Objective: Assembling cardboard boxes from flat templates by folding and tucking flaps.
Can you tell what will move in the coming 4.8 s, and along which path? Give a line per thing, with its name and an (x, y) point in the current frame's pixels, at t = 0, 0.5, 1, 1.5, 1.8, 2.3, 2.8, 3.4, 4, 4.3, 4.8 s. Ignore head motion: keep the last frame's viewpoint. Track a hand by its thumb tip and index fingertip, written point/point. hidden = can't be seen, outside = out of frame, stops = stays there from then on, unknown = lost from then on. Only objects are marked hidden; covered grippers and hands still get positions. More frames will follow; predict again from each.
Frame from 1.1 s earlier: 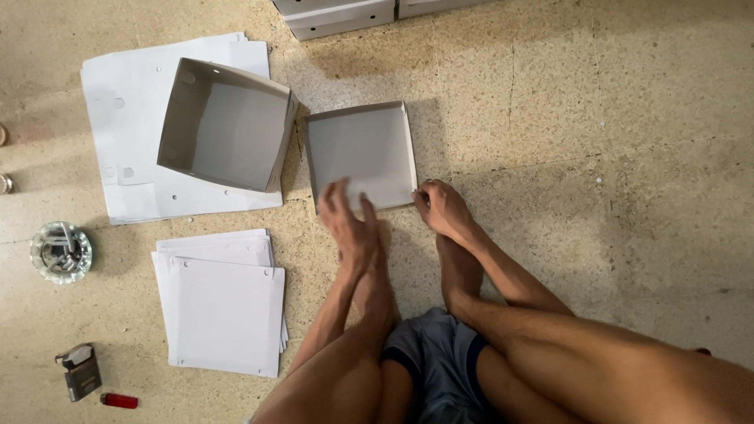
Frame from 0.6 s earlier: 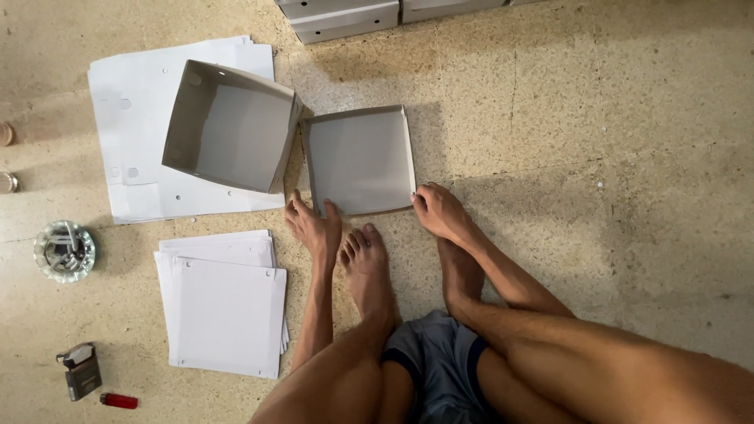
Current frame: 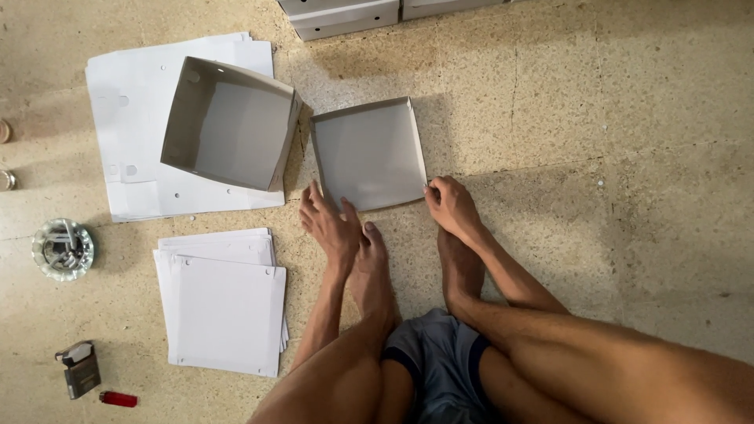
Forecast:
shallow cardboard box lid: (369, 155) (362, 167) (361, 166) (362, 166) (359, 165) (356, 166) (360, 166) (359, 167) (356, 168) (374, 164) (392, 160)
left hand: (343, 200)/(315, 180) (419, 202)/(419, 195) (421, 200)/(417, 192) (420, 199)/(419, 193) (419, 200)/(417, 193) (407, 202)/(410, 199) (412, 202)/(412, 201) (408, 201)/(410, 201) (383, 197)/(384, 187) (348, 208)/(332, 211) (356, 216)/(351, 222)
right hand: (428, 192)/(433, 197) (427, 192)/(426, 197) (425, 196)/(422, 197) (424, 196)/(422, 199) (425, 196)/(421, 197) (421, 200)/(419, 196) (421, 203)/(418, 200) (416, 204)/(420, 203) (410, 201)/(419, 208) (426, 204)/(436, 210) (446, 198)/(456, 206)

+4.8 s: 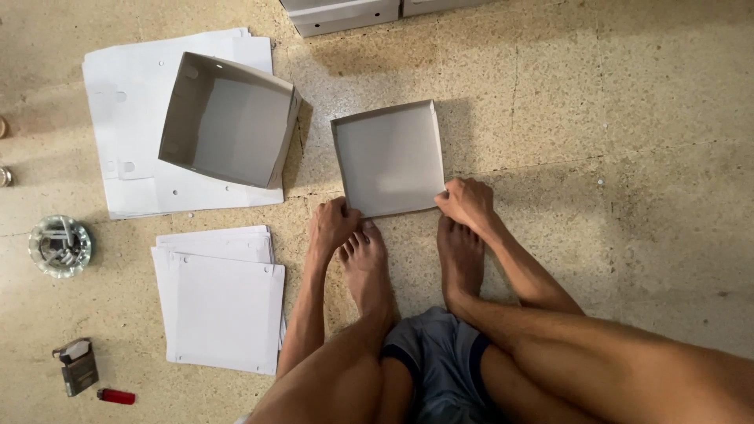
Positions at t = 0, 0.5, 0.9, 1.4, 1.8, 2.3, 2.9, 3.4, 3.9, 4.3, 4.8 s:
shallow cardboard box lid: (389, 159) (400, 164) (400, 163) (402, 164) (404, 165) (392, 131) (381, 154) (512, 175) (513, 167) (443, 169) (330, 162)
deep cardboard box base: (230, 120) (230, 120) (230, 120) (230, 120) (230, 120) (230, 120) (230, 120) (230, 120) (282, 131) (332, 152) hidden
left hand: (353, 215)/(347, 221) (363, 221)/(354, 231) (363, 221)/(351, 233) (362, 220)/(351, 232) (363, 220)/(353, 232) (335, 196)/(326, 204) (375, 194)/(379, 201) (369, 167)/(355, 146) (342, 141)/(345, 129) (390, 177)/(392, 164) (295, 197)/(293, 193)
right hand: (443, 197)/(453, 205) (454, 208)/(469, 216) (454, 207)/(468, 215) (454, 210)/(468, 219) (454, 211)/(469, 221) (470, 189)/(489, 204) (454, 160)/(421, 133) (431, 140)/(393, 133) (493, 153)/(460, 151) (488, 143)/(469, 145) (364, 123)/(366, 107)

